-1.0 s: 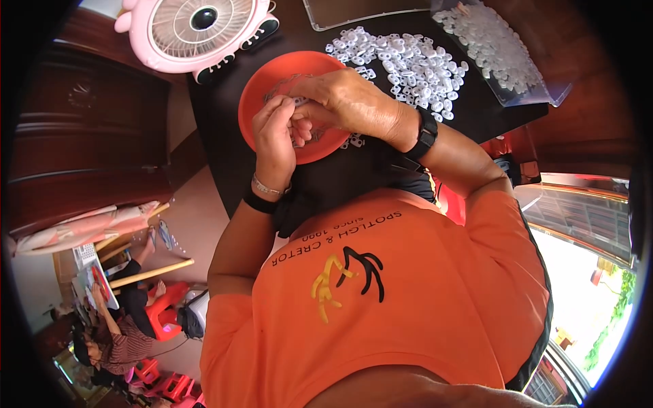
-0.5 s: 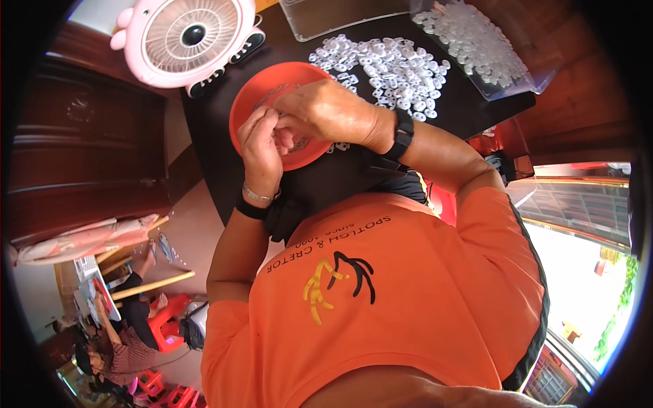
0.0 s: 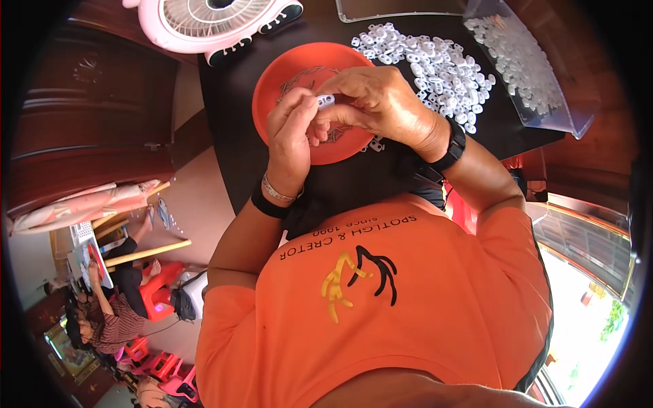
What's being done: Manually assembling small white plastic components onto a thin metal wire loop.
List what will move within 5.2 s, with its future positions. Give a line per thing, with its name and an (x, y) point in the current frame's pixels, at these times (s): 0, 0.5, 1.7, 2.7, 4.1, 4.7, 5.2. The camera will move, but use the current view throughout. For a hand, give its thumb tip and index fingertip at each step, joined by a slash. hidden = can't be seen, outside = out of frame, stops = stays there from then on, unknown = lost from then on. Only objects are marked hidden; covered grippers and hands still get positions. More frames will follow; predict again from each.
right hand: (325, 119)/(323, 92) (328, 120)/(321, 93) (329, 104)/(323, 106) (324, 118)/(326, 97) (326, 117)/(317, 97) (321, 125)/(328, 109) (327, 116)/(328, 103)

